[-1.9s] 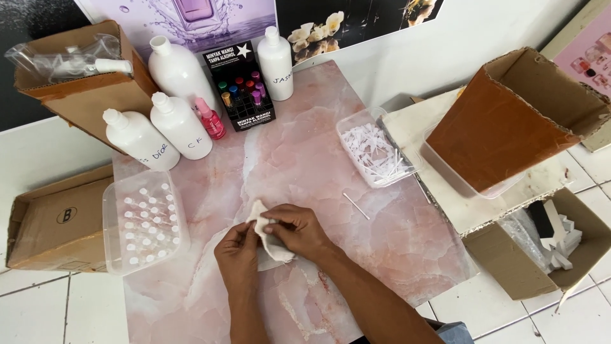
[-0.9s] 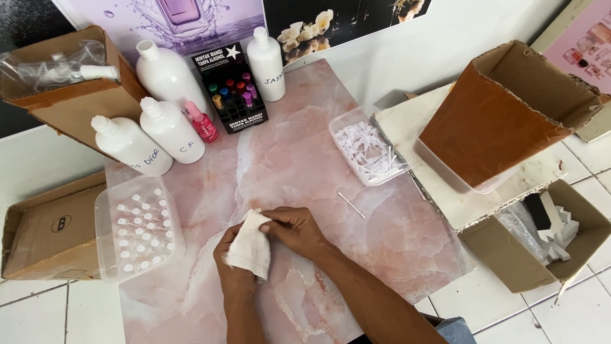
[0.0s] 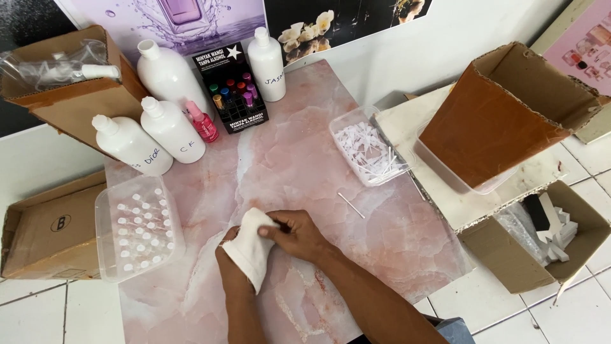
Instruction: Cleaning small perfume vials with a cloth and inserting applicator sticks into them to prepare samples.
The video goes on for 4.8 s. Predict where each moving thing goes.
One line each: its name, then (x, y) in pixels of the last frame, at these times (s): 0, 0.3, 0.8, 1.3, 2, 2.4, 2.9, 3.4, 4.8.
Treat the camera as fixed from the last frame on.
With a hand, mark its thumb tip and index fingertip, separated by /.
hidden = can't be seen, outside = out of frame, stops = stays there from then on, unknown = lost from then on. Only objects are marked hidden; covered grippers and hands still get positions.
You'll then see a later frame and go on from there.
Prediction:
white cloth: (250, 247) (255, 235) (250, 244) (250, 242) (252, 243) (252, 236) (270, 226) (271, 228) (274, 236)
left hand: (254, 230)/(250, 227) (267, 238)/(256, 223) (255, 232)/(255, 231) (251, 222)/(253, 219) (249, 231)/(248, 223) (255, 221)/(246, 218) (244, 222)/(245, 217) (255, 223)/(244, 215) (253, 228)/(253, 220)
right hand: (261, 232)/(257, 223) (271, 214)/(265, 218) (258, 234)/(254, 223) (258, 231)/(256, 228) (264, 227)/(257, 218) (261, 230)/(256, 209) (274, 204)/(271, 220) (274, 207)/(264, 209) (267, 226)/(263, 217)

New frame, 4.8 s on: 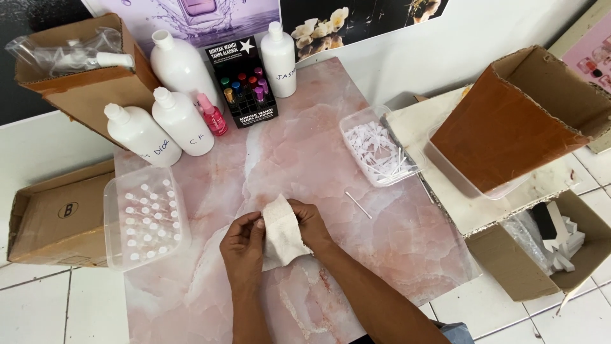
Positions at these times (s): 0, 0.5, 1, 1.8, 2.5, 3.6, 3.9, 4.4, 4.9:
white cloth: (281, 231) (283, 233) (282, 229) (295, 227) (284, 229) (283, 229) (284, 228) (285, 229) (288, 225)
small clear glass vial: (258, 221) (261, 221) (265, 222) (272, 224) (258, 225) (263, 219) stops
left hand: (261, 222)/(261, 214) (266, 225)/(262, 215) (256, 218)/(260, 211) (276, 232)/(269, 218) (268, 224)/(262, 211) (266, 230)/(265, 219) (266, 225)/(254, 210) (266, 223)/(261, 212) (272, 226)/(265, 212)
right hand: (274, 221)/(271, 212) (275, 219)/(276, 218) (273, 224)/(272, 217) (284, 216)/(283, 211) (272, 229)/(269, 216) (278, 233)/(277, 226) (281, 221)/(277, 215) stops

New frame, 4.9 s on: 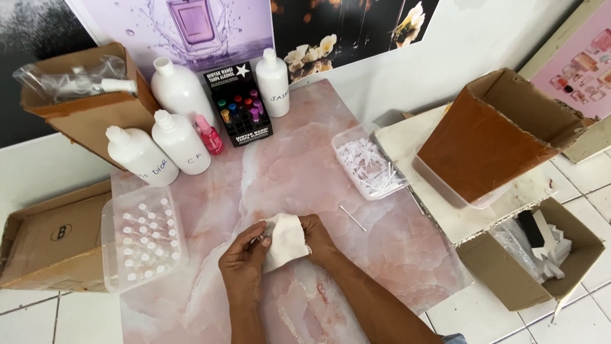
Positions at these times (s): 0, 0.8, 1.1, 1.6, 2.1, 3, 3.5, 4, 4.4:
right hand: (278, 234)/(277, 232) (266, 239)/(264, 220) (280, 218)/(279, 226) (273, 240)/(273, 229) (270, 239)/(262, 226) (273, 235)/(269, 230) (266, 245)/(264, 227) (272, 237)/(264, 228) (271, 239)/(263, 228)

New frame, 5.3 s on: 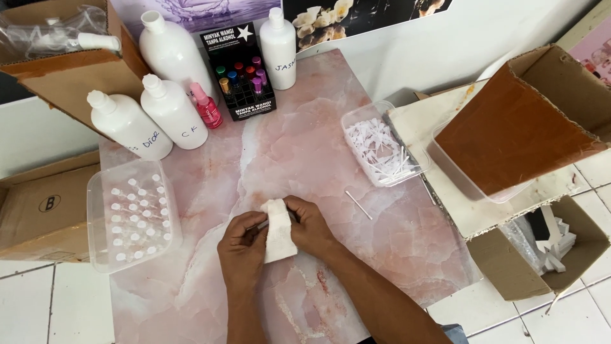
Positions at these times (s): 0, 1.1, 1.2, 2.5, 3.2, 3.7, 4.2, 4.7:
white cloth: (278, 230) (272, 233) (273, 231) (281, 228) (263, 235) (271, 238) (281, 226) (288, 225)
left hand: (269, 229)/(266, 215) (260, 222)/(253, 210) (256, 220)/(253, 207) (274, 233)/(271, 217) (255, 222)/(253, 213) (250, 219)/(252, 210) (266, 223)/(265, 214) (280, 230)/(270, 210)
right hand: (270, 219)/(265, 212) (264, 230)/(260, 225) (265, 226)/(261, 219) (273, 226)/(269, 220) (266, 223)/(257, 208) (267, 225)/(258, 222) (271, 219)/(271, 212) (279, 219)/(274, 207)

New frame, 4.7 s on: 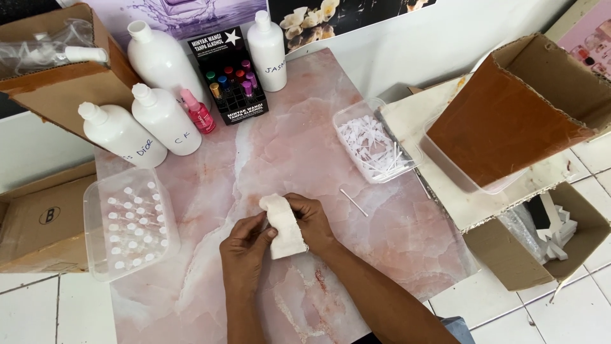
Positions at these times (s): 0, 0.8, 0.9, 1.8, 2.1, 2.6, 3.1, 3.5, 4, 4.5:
white cloth: (284, 226) (278, 237) (273, 238) (271, 212) (269, 211) (272, 219) stops
small clear glass vial: (264, 225) (253, 220) (249, 221) (221, 224) (249, 217) stops
left hand: (275, 232)/(265, 212) (261, 227)/(252, 204) (258, 225)/(254, 209) (233, 224)/(221, 218) (255, 225)/(246, 208) (257, 230)/(251, 208) (263, 238)/(259, 215) (272, 234)/(266, 218) (257, 225)/(249, 210) (260, 225)/(250, 212)
right hand: (274, 220)/(268, 209) (266, 230)/(259, 219) (265, 231)/(263, 216) (284, 196)/(277, 199) (293, 187)/(264, 197) (267, 227)/(262, 215) (269, 215)/(262, 209) (274, 215)/(265, 216) (264, 222)/(257, 218) (263, 224)/(258, 218)

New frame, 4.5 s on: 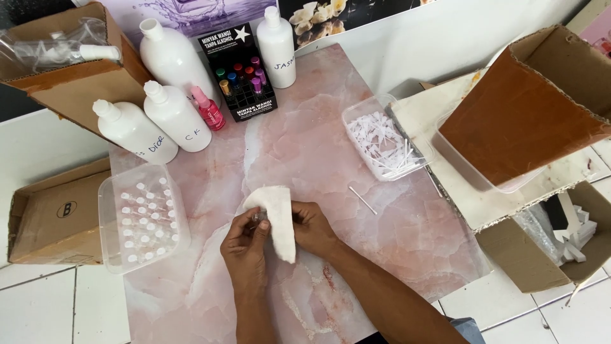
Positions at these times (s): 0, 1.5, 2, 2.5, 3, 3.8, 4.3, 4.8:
white cloth: (278, 217) (265, 225) (269, 224) (275, 222) (281, 222) (265, 218) (269, 206) (269, 206)
small clear glass vial: (259, 218) hidden hidden hidden (253, 221) (220, 228) (261, 222) (264, 218)
white applicator stick: (364, 200) (364, 200) (364, 200) (364, 200) (364, 200) (364, 200) (356, 194) (300, 198)
left hand: (267, 222)/(258, 208) (267, 227)/(261, 211) (258, 223)/(265, 216) (276, 227)/(269, 211) (262, 228)/(252, 215) (229, 224)/(219, 217) (269, 226)/(262, 213) (270, 221)/(264, 211)
right hand: (270, 220)/(266, 214) (275, 222)/(267, 206) (271, 219)/(267, 215) (278, 211)/(271, 211) (292, 195)/(264, 203) (300, 201)/(297, 187) (352, 197)/(358, 185) (308, 201)/(303, 196)

